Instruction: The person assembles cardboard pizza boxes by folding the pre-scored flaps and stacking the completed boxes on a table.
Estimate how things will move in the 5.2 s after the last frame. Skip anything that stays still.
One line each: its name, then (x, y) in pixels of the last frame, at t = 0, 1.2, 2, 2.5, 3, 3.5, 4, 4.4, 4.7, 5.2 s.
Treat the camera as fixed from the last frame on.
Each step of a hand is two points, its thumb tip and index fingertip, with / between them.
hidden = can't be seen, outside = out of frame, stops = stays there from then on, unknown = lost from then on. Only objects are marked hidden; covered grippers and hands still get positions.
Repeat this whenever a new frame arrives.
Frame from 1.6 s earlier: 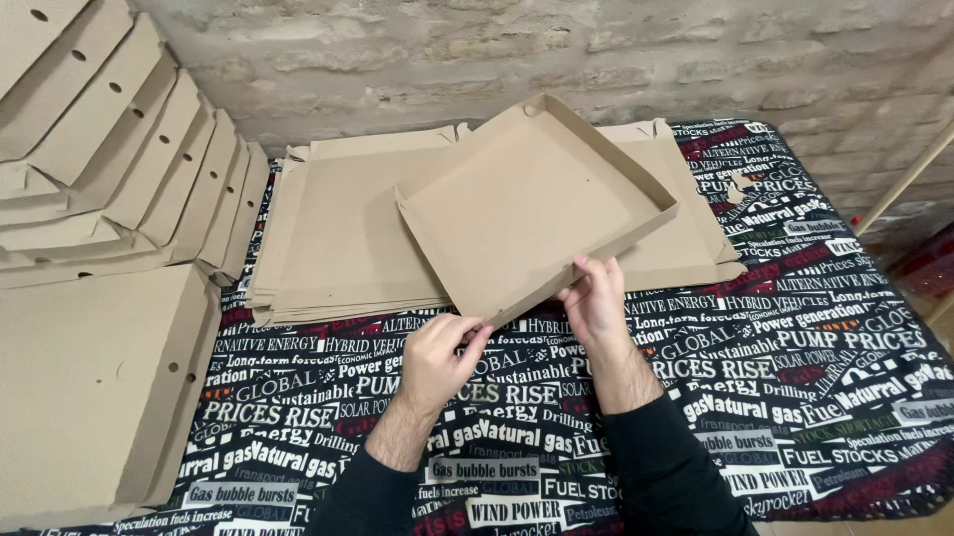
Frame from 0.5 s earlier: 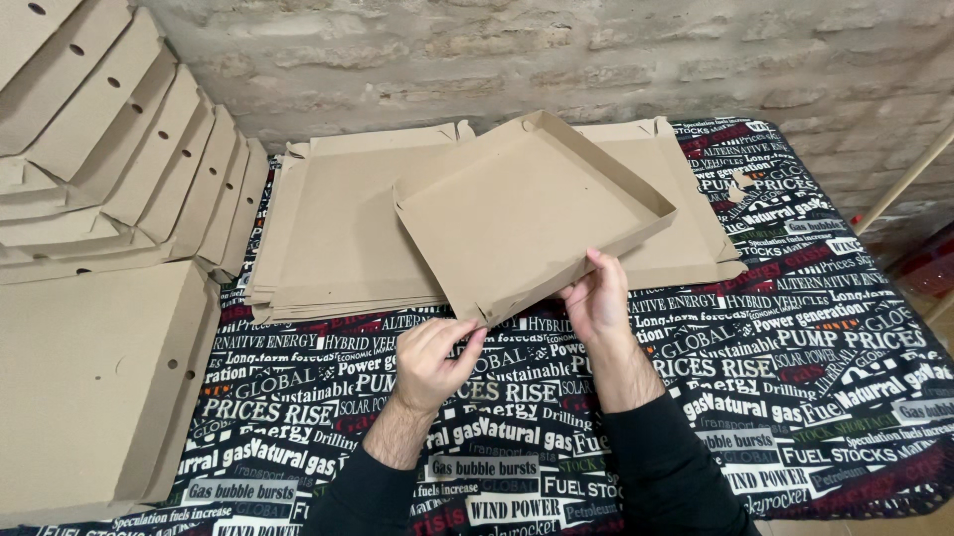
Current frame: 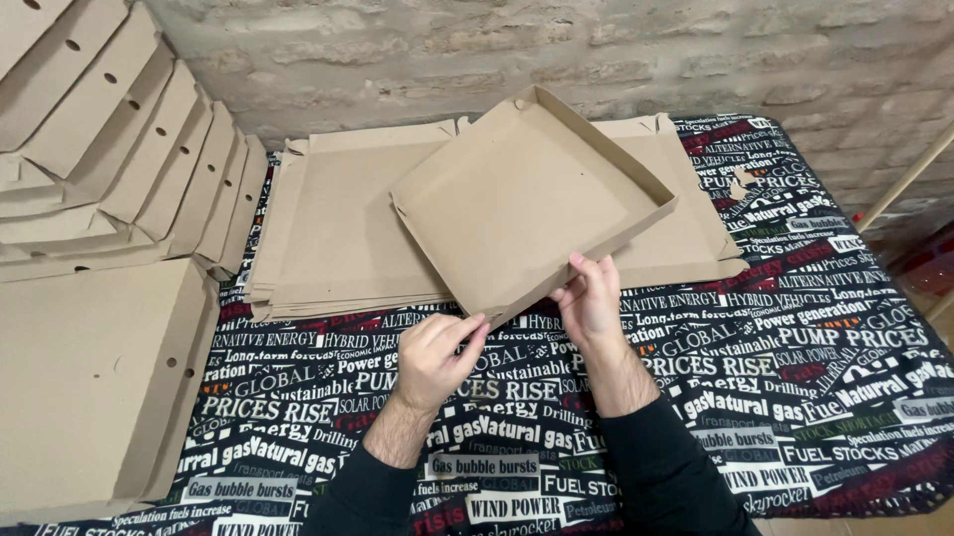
folded cardboard pizza box base: (531, 203) (379, 256) stops
cardboard pizza box lid with holes: (678, 235) (678, 235) (678, 235) (678, 235) (678, 235) (602, 205) (604, 201) (621, 221) (637, 231) (644, 229)
left hand: (487, 321)/(487, 318) (479, 326)/(465, 317) (479, 324)/(466, 314) (479, 323)/(466, 313) (479, 322)/(465, 315) (479, 319)/(464, 313) (482, 318)/(464, 304) (512, 305)/(505, 290) (539, 291)/(536, 282) (554, 281)/(546, 272)
right hand: (574, 255)/(582, 253) (544, 293)/(554, 272) (540, 297)/(541, 283) (545, 294)/(547, 278) (566, 284)/(571, 276) (565, 291)/(572, 296) (593, 270)/(591, 270) (610, 259)/(620, 250) (630, 270)/(636, 262) (627, 270)/(633, 262)

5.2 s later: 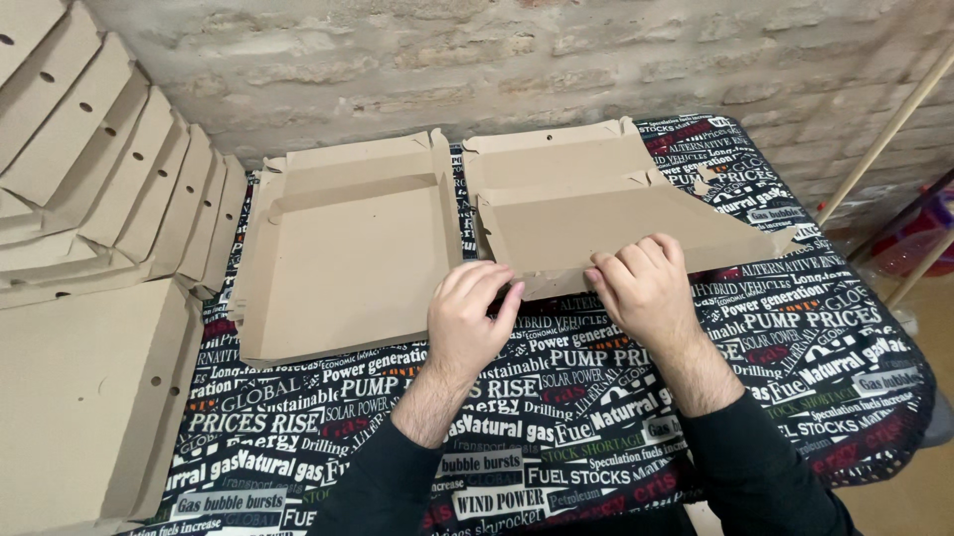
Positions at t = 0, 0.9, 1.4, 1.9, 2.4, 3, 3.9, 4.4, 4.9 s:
cardboard pizza box lid with holes: (601, 228) (601, 235) (588, 243) (535, 242) (546, 198) (537, 218) (539, 214) (540, 219) (542, 200)
left hand: (522, 282)/(514, 274) (541, 296)/(534, 273) (479, 301)/(465, 284) (386, 318)/(372, 311) (443, 312)/(423, 279) (479, 327)/(477, 324) (478, 326)/(475, 321) (478, 323)/(480, 316) (444, 312)/(433, 292)
right hand: (591, 268)/(597, 260) (581, 276)/(587, 268) (604, 307)/(603, 303) (668, 243)/(652, 246) (615, 247)/(609, 245) (589, 251)/(589, 248) (587, 256)/(588, 252) (576, 256)/(580, 253) (600, 271)/(604, 259)

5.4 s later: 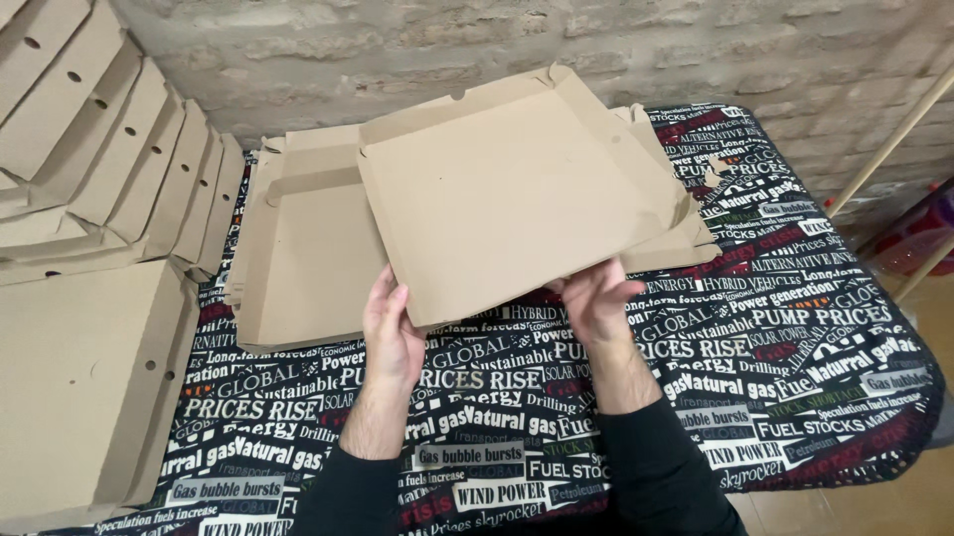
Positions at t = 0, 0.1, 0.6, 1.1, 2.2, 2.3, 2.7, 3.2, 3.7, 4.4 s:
cardboard pizza box lid with holes: (514, 199) (511, 197) (520, 259) (549, 209) (551, 203) (549, 203) (544, 202) (508, 207) (513, 242) (513, 246)
left hand: (399, 290)/(393, 266) (384, 287)/(379, 266) (359, 287)/(370, 272) (485, 335)/(477, 305) (478, 319)/(477, 322) (479, 319)/(480, 321) (451, 312)/(439, 298) (409, 295)/(405, 276) (375, 294)/(385, 266) (377, 300)/(388, 261)
right hand: (653, 282)/(589, 214) (709, 254)/(620, 197) (653, 248)/(635, 255) (597, 260)/(599, 249) (598, 258)/(601, 246) (595, 256)/(598, 242) (600, 261)/(601, 245) (617, 266)/(587, 223) (687, 221)/(630, 203) (650, 236)/(637, 237)

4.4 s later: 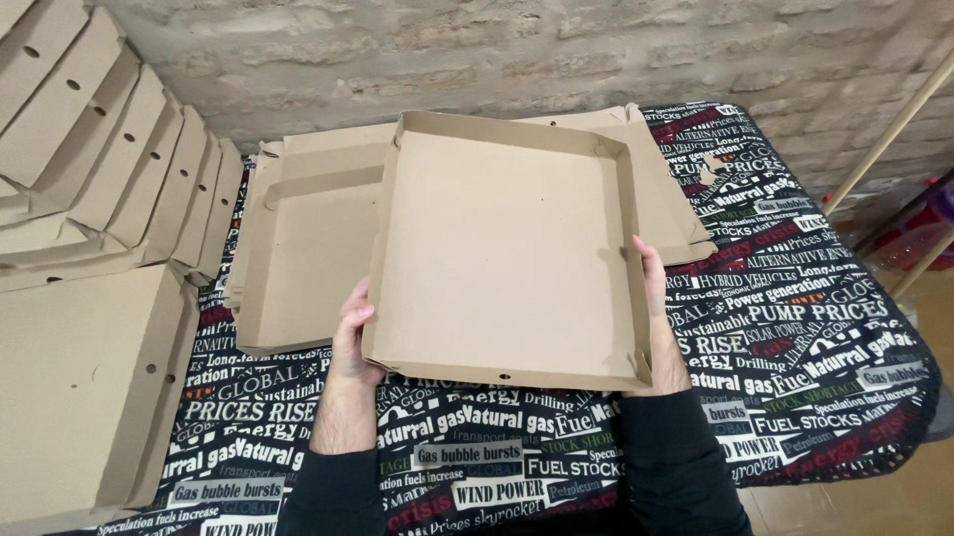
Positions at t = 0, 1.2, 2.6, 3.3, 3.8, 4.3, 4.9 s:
folded cardboard pizza box base: (331, 256) (331, 256) (331, 269) (322, 273) (307, 269) (296, 319) hidden
cardboard pizza box lid with holes: (510, 250) (563, 210) (632, 126) (446, 93) (295, 157) (300, 223) (345, 258)
left hand: (372, 307)/(384, 267) (510, 343)/(512, 340) (279, 365)/(250, 342) (287, 367)/(272, 358) (288, 367)/(273, 357) (283, 366)/(261, 347) (279, 374)/(246, 329)
right hand: (649, 238)/(636, 239) (622, 250)/(618, 245) (666, 174)/(681, 166) (465, 126)/(471, 104) (332, 187)/(329, 143) (311, 284)/(307, 246) (361, 331)/(331, 303)

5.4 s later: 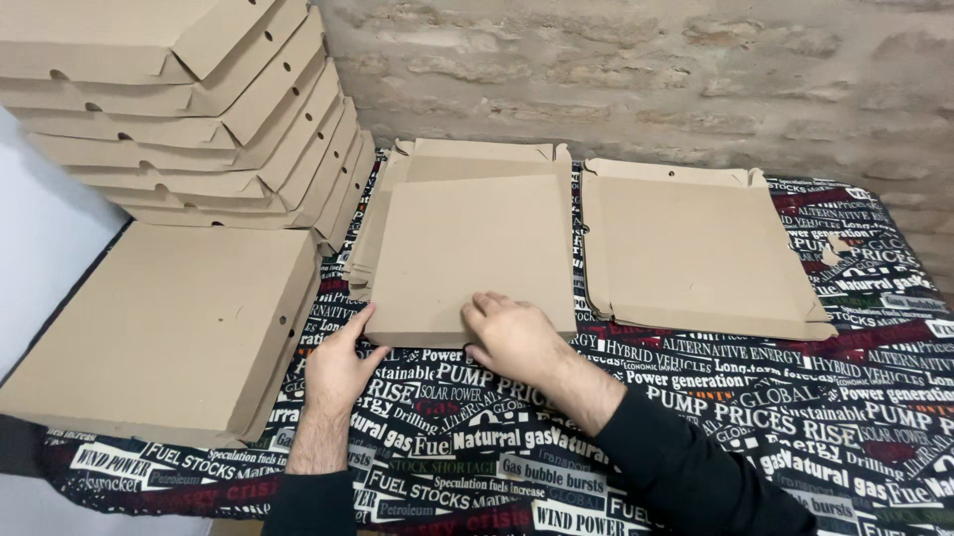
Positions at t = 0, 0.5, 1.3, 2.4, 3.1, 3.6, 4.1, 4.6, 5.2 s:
cardboard pizza box lid with holes: (473, 259) (470, 259) (459, 248) (134, 325) (162, 309) stops
flat scored cardboard box blank: (477, 164) (477, 164) (477, 164) (477, 164) (477, 164) (477, 164) (476, 213) (545, 232) (637, 252)
left hand: (386, 353)/(373, 304) (387, 354)/(372, 304) (440, 296)/(410, 293) (14, 420)/(14, 416) (169, 342)/(120, 328) (474, 287)/(472, 291) (484, 279)/(483, 279) (539, 303)/(536, 299) (571, 335)/(568, 310)
right hand: (471, 353)/(467, 311) (558, 313)/(565, 282) (563, 306)/(565, 281) (551, 319)/(536, 331) (545, 325)/(534, 332) (538, 331)/(532, 340) (539, 335)/(532, 338) (672, 274)/(647, 282) (686, 280)/(666, 273)

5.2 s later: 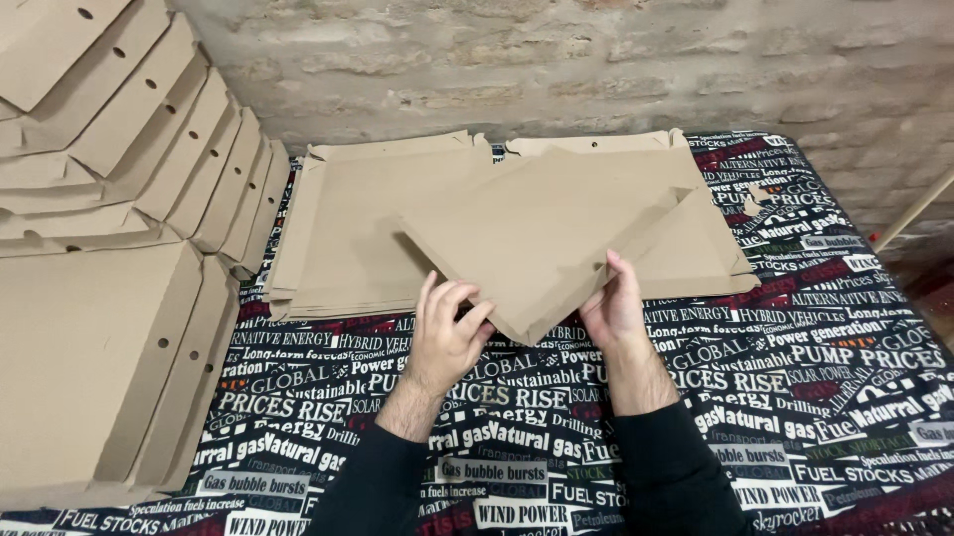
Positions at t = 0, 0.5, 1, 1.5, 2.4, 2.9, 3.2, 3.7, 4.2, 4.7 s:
flat scored cardboard box blank: (540, 232) (556, 229) (556, 230) (560, 220) (534, 252) (545, 213) (568, 207) (554, 205) (538, 205) (499, 227)
left hand: (495, 324)/(490, 299) (507, 329)/(503, 322) (502, 325)/(503, 315) (478, 316)/(471, 294) (395, 280)/(399, 275) (377, 277)/(413, 272) (510, 335)/(492, 293) (501, 321)/(491, 305) (431, 288)/(436, 279) (398, 280)/(400, 288)
right hand: (610, 250)/(594, 246) (612, 256)/(594, 251) (602, 254)/(588, 249) (606, 258)/(595, 252) (694, 237)/(633, 221) (650, 246)/(632, 248) (597, 266)/(597, 256) (583, 268)/(584, 255) (588, 270)/(582, 253) (671, 258)/(595, 236)

